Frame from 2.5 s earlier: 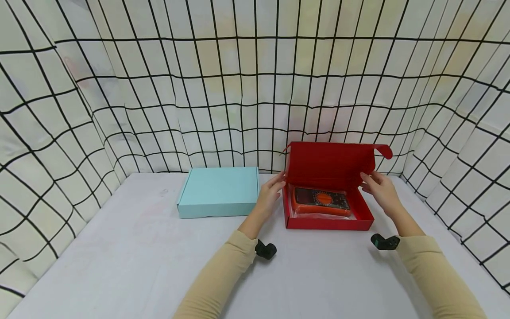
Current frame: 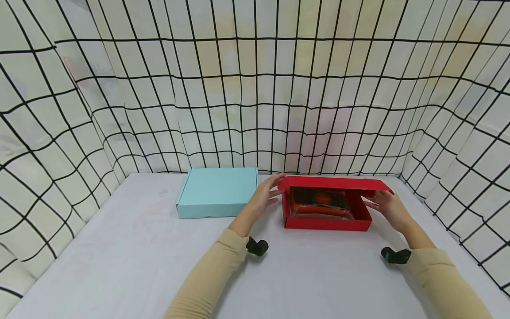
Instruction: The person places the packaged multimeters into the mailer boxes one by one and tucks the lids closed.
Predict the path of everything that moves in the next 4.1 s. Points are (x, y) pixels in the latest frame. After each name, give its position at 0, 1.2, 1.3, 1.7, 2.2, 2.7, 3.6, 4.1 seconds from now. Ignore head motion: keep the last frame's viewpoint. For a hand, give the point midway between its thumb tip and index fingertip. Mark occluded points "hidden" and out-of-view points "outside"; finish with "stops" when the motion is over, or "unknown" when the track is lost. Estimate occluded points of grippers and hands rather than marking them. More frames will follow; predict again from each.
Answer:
left hand: (271, 174) (284, 176) (284, 178) (284, 181) (285, 189) (283, 191) (282, 198) (282, 204)
right hand: (358, 187) (363, 180) (362, 182) (360, 187) (357, 190) (352, 195) (349, 201) (345, 203)

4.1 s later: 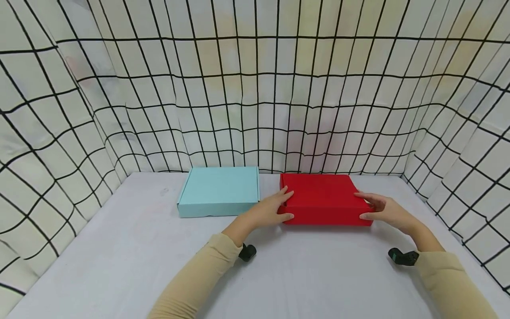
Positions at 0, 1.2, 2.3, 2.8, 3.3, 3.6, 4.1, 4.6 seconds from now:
right hand: (346, 203) (335, 203) (339, 204) (350, 213) (349, 212) (352, 216) stops

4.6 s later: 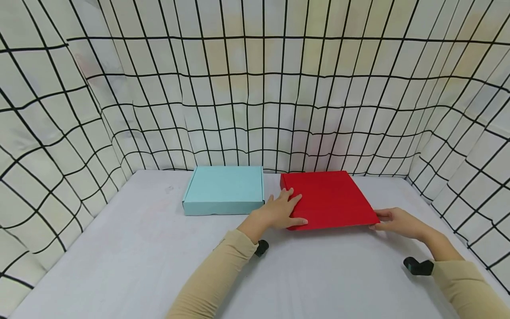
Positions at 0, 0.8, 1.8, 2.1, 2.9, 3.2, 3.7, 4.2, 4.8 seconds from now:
right hand: (359, 219) (361, 219) (361, 219) (358, 216) (349, 210) (347, 209) (341, 208) stops

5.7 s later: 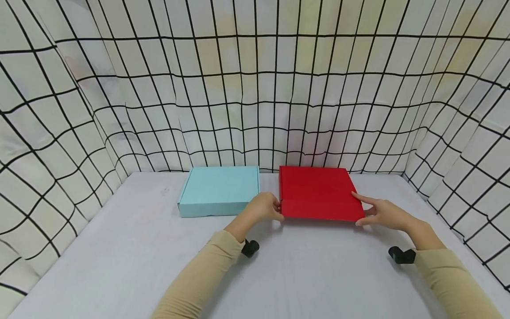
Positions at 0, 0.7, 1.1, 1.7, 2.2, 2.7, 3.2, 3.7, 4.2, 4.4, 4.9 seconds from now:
left hand: (272, 214) (275, 205) (283, 198) stops
right hand: (342, 207) (343, 207) (337, 201) (336, 201) (336, 200) (336, 200) (336, 199) (336, 198) (334, 198) stops

